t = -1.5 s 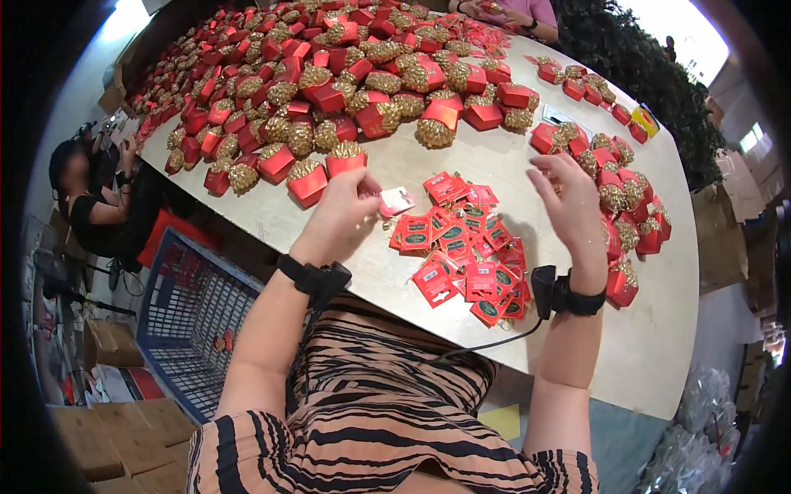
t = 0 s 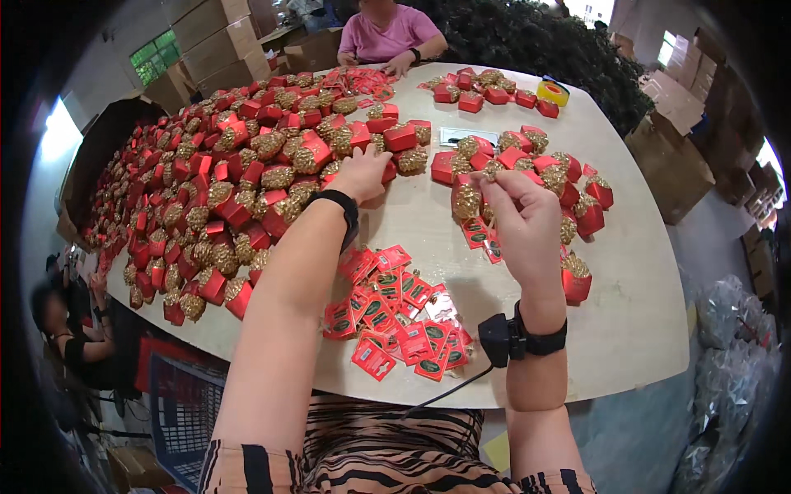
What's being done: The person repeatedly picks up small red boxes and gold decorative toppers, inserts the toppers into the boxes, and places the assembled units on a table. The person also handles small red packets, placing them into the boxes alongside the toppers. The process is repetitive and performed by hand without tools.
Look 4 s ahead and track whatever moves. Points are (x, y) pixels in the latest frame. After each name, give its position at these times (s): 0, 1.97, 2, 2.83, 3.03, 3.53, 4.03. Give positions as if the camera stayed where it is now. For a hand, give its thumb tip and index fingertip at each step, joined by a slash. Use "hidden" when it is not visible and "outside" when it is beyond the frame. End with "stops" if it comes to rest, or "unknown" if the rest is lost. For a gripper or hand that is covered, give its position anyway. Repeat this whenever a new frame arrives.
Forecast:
red and gold fries ornament: (378, 165) (350, 221) (351, 221) (348, 226) (347, 229) (349, 233) (406, 207)
red hang tag with gold cap: (486, 182) (390, 257) (390, 256) (397, 247) (396, 250) (394, 253) (433, 235)
left hand: (380, 190)/(386, 153) (337, 210)/(358, 199) (338, 210)/(359, 198) (350, 220)/(344, 197) (351, 223)/(340, 198) (355, 232)/(336, 201) (354, 203)/(344, 190)
right hand: (491, 182)/(482, 182) (403, 215)/(399, 228) (403, 214)/(398, 229) (401, 209)/(404, 230) (400, 209)/(403, 235) (397, 209)/(395, 234) (447, 194)/(451, 184)

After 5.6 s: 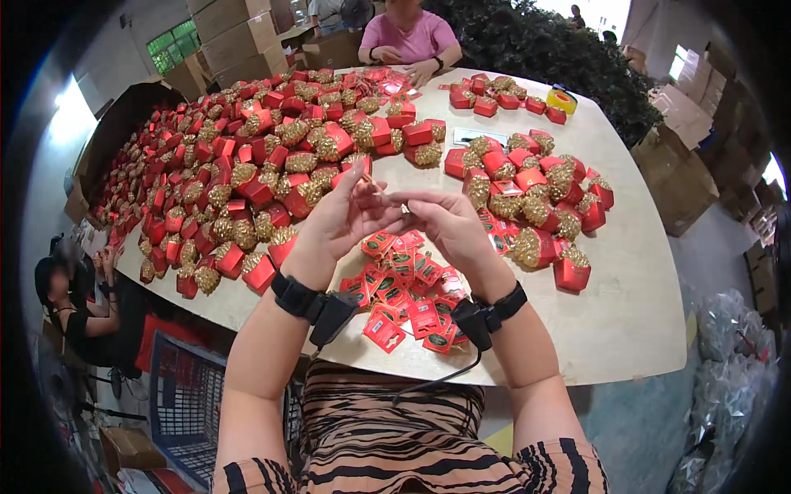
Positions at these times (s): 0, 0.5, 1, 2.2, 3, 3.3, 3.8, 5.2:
red and gold fries ornament: (417, 133) (417, 133) (421, 131) (391, 194) (388, 197) (388, 198) (386, 199) hidden
red hang tag with gold cap: (370, 184) (430, 181) (491, 157) (425, 219) (422, 223) (425, 226) (425, 226) hidden
left hand: (353, 164)/(379, 187) (419, 154)/(427, 198) (432, 143)/(434, 124) (371, 175)/(388, 176) (377, 179)/(369, 175) (382, 183)/(369, 175) (388, 191)/(375, 173) (379, 251)/(371, 229)
right hand: (410, 210)/(391, 197) (456, 177)/(450, 169) (504, 165)/(496, 156) (428, 193)/(424, 204) (435, 183)/(429, 204) (436, 180)/(430, 210) (432, 184)/(428, 214) (508, 177)/(517, 158)

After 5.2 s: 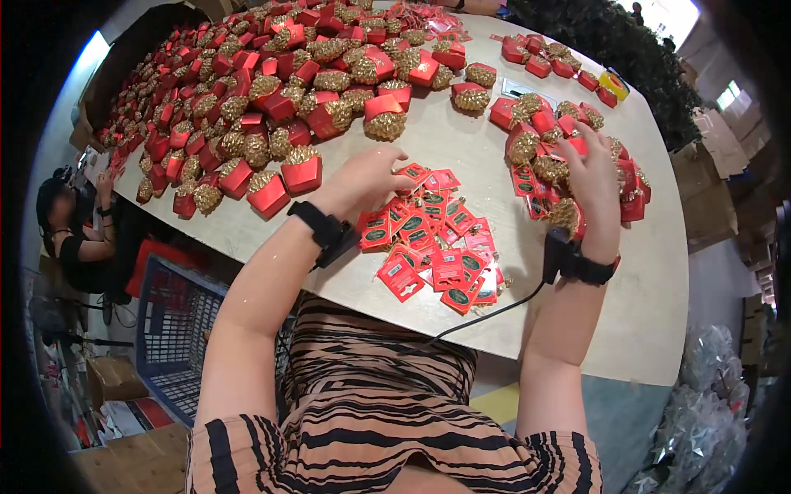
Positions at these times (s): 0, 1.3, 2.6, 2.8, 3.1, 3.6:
red and gold fries ornament: (470, 98) (470, 98) (475, 96) (473, 100) (471, 103) (481, 56)
red hang tag with gold cap: (412, 175) (440, 129) (546, 148) (567, 137) (567, 132) (524, 126)
left hand: (406, 187)/(399, 162) (415, 108)/(425, 112) (477, 93)/(466, 87) (477, 95)/(470, 84) (475, 115)/(466, 89) (500, 60)/(482, 52)
right hand: (564, 140)/(576, 124) (458, 146)/(472, 139) (556, 129)/(552, 127) (593, 130)/(586, 125) (590, 129)/(581, 125) (546, 116)/(528, 130)

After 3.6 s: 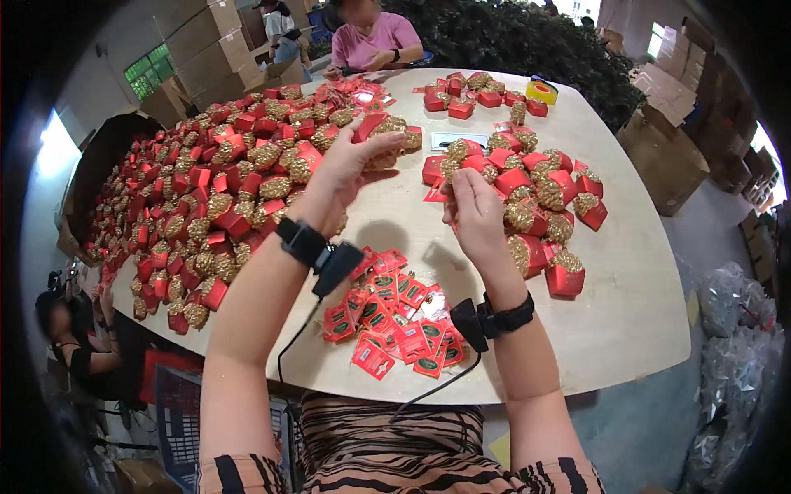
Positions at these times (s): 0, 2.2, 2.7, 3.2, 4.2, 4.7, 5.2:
red and gold fries ornament: (381, 138) (375, 208) (487, 179) (547, 193) stops
red hang tag with gold cap: (439, 191) (410, 239) hidden hidden hidden hidden hidden
red hang tag with gold cap: hidden hidden (360, 265) (363, 255) (373, 226) (482, 180) (573, 156)
left hand: (399, 134)/(387, 128) (388, 194)/(357, 178) (361, 207)/(355, 197) (364, 272)/(362, 243) (363, 196)/(377, 215) (436, 147)/(422, 158) (415, 150)/(413, 142)
right hand: (455, 174)/(445, 192) (429, 194)/(416, 219) (522, 161)/(526, 176) (513, 173)/(526, 155) (411, 240)/(394, 214) (507, 172)/(499, 155) (584, 174)/(576, 160)

